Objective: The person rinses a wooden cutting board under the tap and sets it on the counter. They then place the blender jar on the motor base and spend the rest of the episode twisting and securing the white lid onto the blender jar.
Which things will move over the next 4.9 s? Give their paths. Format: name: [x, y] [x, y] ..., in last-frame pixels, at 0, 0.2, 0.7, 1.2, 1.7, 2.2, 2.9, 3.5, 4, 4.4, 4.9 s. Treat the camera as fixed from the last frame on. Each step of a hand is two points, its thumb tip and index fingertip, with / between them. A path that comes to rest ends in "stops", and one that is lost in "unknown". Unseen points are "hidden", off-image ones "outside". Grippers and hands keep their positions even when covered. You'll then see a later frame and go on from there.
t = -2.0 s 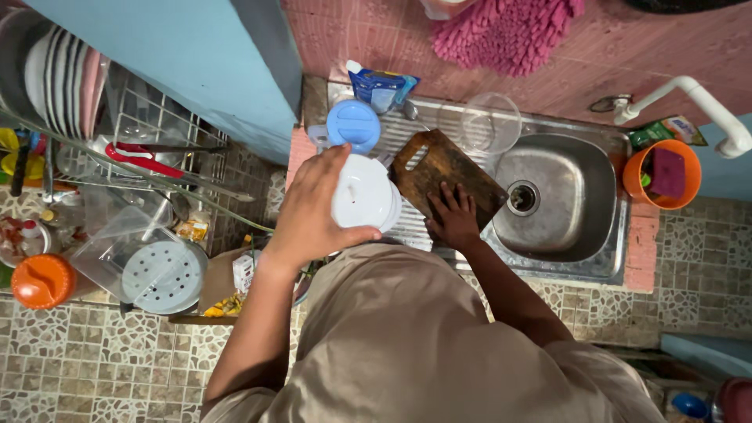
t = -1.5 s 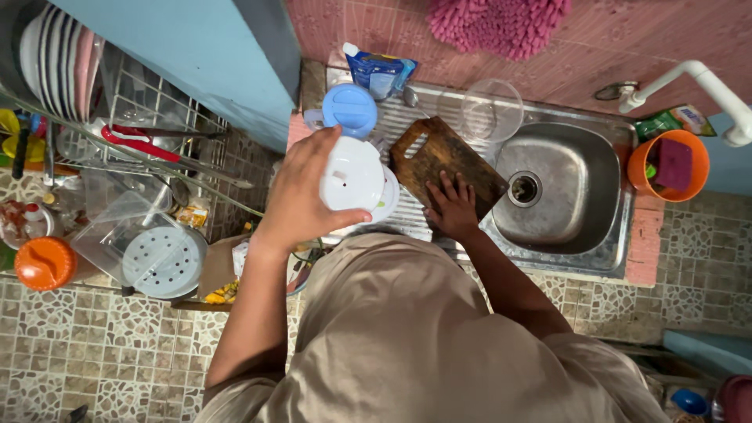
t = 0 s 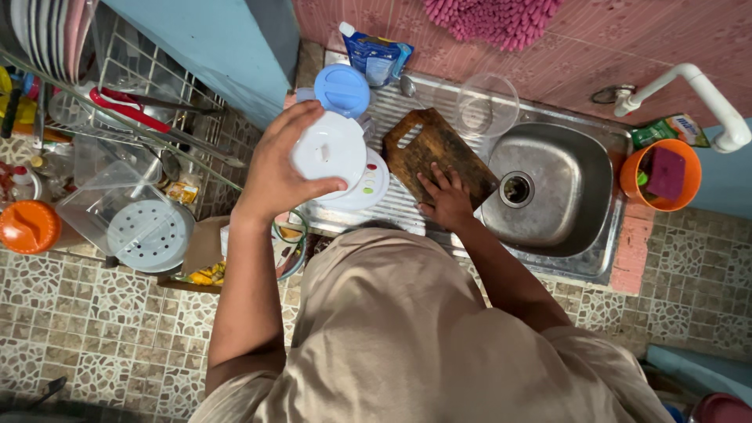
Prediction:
white blender lid: [328, 153] [328, 151] [328, 150] [328, 149] [331, 146] [342, 144] stops
left hand: [344, 188]/[320, 113] [343, 188]/[321, 112] [343, 186]/[320, 112] [344, 185]/[321, 111] [348, 186]/[324, 106] [356, 188]/[326, 92] [357, 192]/[342, 99] [355, 193]/[337, 96] [356, 198]/[329, 85] [361, 195]/[331, 87] [363, 192]/[328, 88]
right hand: [419, 208]/[420, 175] [419, 208]/[420, 174] [419, 207]/[421, 174] [420, 206]/[421, 173] [422, 206]/[425, 173] [421, 205]/[429, 172] [420, 210]/[426, 175] [420, 210]/[426, 176] [393, 144]/[391, 129] [378, 139]/[370, 123] [379, 141]/[370, 123]

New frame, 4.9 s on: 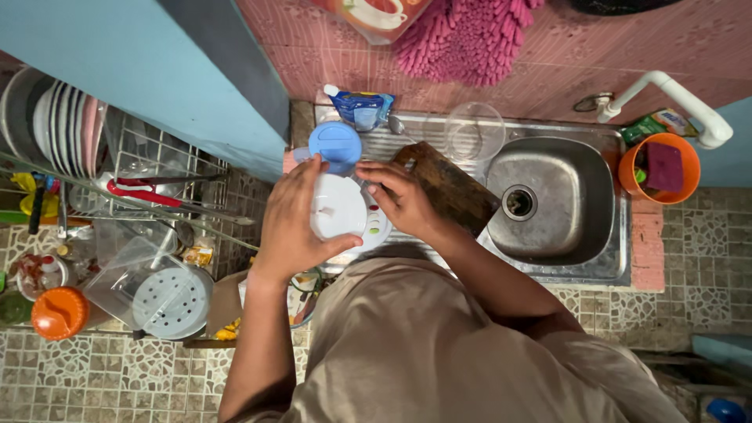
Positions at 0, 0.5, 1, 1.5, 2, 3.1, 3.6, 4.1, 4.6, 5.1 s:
left hand: [362, 243]/[315, 157] [359, 241]/[322, 162] [358, 240]/[325, 167] [358, 240]/[328, 170] [354, 238]/[327, 173] [352, 235]/[328, 177] [353, 236]/[329, 178] [353, 236]/[328, 175] stops

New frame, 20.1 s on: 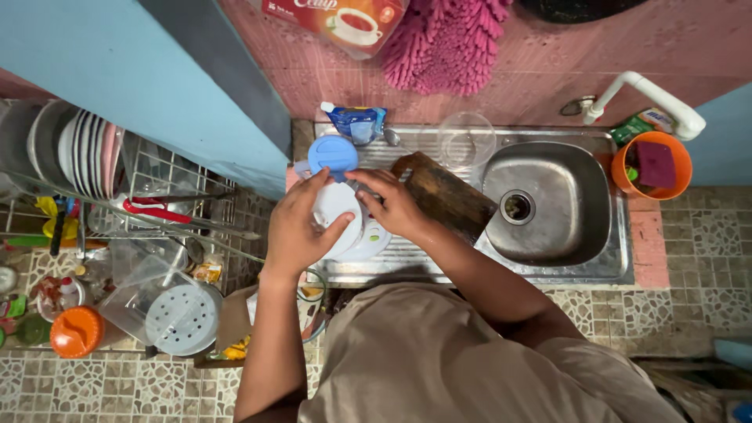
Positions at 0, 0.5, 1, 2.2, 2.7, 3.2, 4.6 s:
left hand: [352, 216]/[326, 169] [350, 218]/[321, 172] [347, 216]/[319, 173] [342, 213]/[316, 175] stops
right hand: [360, 195]/[350, 174] [360, 200]/[347, 175] [362, 205]/[347, 174] [364, 204]/[351, 171] [369, 208]/[360, 176] [417, 230]/[411, 204] [412, 248]/[416, 216]

